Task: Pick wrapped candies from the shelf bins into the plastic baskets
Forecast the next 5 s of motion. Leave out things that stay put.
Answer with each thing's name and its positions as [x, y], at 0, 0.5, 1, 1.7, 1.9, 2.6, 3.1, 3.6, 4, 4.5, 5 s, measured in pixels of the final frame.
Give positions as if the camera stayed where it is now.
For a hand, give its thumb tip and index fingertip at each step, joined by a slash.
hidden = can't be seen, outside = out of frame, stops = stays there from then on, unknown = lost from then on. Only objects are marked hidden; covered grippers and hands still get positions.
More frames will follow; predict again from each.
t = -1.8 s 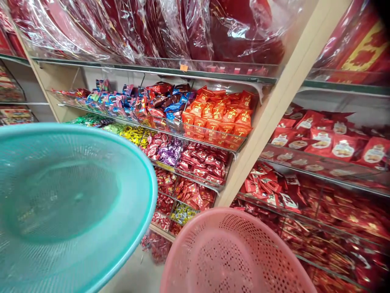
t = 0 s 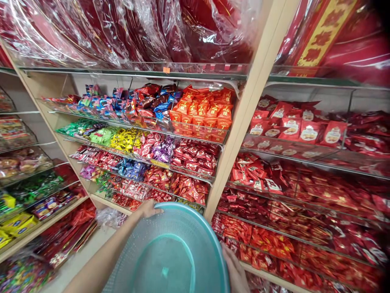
teal plastic basket: [168, 262] [155, 244] [165, 248] [166, 245] [167, 243] [168, 244] [168, 246] [168, 244] [168, 247] [170, 250] [169, 247]
red wrapped candy: hidden hidden hidden hidden hidden hidden hidden hidden [171, 188] [169, 230] [165, 222]
left hand: [164, 210]/[157, 212] [156, 196]/[150, 202] [163, 197]/[157, 204] stops
right hand: [225, 250]/[221, 243] [199, 242]/[203, 231] [210, 238]/[213, 227] [209, 233]/[211, 224] [209, 233]/[211, 223] [211, 234]/[214, 224] [196, 209]/[198, 200] [185, 193]/[184, 193] [188, 191]/[188, 191] [175, 226]/[175, 229] [180, 208]/[178, 208]

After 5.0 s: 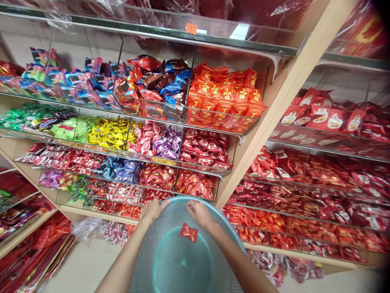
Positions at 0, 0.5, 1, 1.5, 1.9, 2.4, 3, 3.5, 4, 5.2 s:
right hand: [190, 208]/[188, 208] [203, 193]/[204, 184] [204, 190]/[205, 184] [188, 257]/[185, 234] [187, 260]/[182, 235] [203, 191]/[200, 188] [206, 179]/[200, 172] [208, 188]/[204, 181] [188, 233]/[187, 218] [203, 191]/[207, 183]

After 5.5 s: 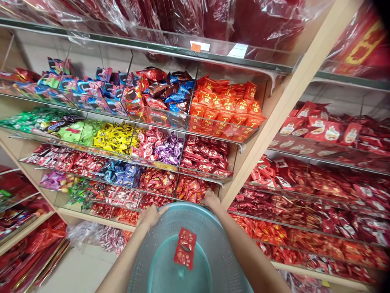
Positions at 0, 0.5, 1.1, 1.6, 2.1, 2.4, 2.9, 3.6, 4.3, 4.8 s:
red wrapped candy: hidden hidden [189, 227] [182, 248] [182, 246] [184, 251] stops
red wrapped candy: hidden hidden hidden hidden hidden hidden hidden [193, 198] [179, 221] [169, 237]
right hand: [204, 202]/[207, 193] [203, 199]/[209, 194] [190, 230]/[193, 221] [184, 260]/[184, 241] [182, 245]/[186, 234] [196, 191]/[196, 189] [196, 183]/[195, 183] [197, 200]/[195, 201] unknown

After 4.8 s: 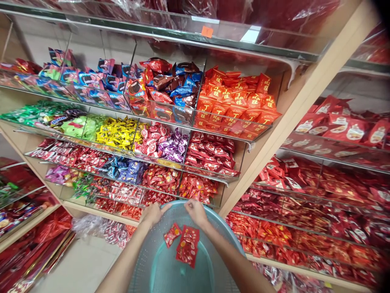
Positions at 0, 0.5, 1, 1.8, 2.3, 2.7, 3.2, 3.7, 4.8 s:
red wrapped candy: [172, 235] [172, 235] [172, 235] [172, 235] [168, 235] [169, 234] [166, 236] [161, 243] [163, 244]
red wrapped candy: hidden hidden [196, 195] [172, 248] [171, 250] [171, 250] [167, 254] hidden [173, 250]
right hand: [186, 204]/[185, 209] [188, 192]/[188, 198] [196, 195]/[196, 201] [180, 237]/[181, 239] [172, 229]/[172, 227] [177, 232]/[179, 235] [167, 242]/[170, 225] [161, 252]/[164, 234] [188, 187]/[186, 191]

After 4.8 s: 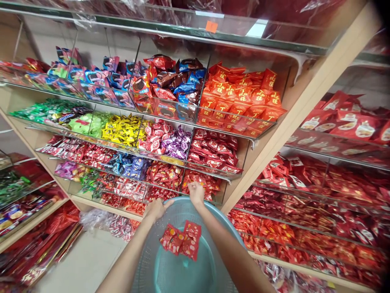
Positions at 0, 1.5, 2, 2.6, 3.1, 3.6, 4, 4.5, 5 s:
red wrapped candy: [190, 186] [180, 229] stops
red wrapped candy: hidden hidden hidden [188, 199] [170, 228] stops
red wrapped candy: hidden hidden hidden hidden hidden hidden hidden [194, 189] [176, 247]
right hand: [190, 183]/[188, 187] [186, 202]/[185, 207] [186, 187]/[186, 194] [196, 196]/[195, 202] [171, 218]/[174, 224] [193, 190]/[193, 197] [190, 186]/[191, 193] [194, 187]/[192, 193] [186, 241]/[186, 243]

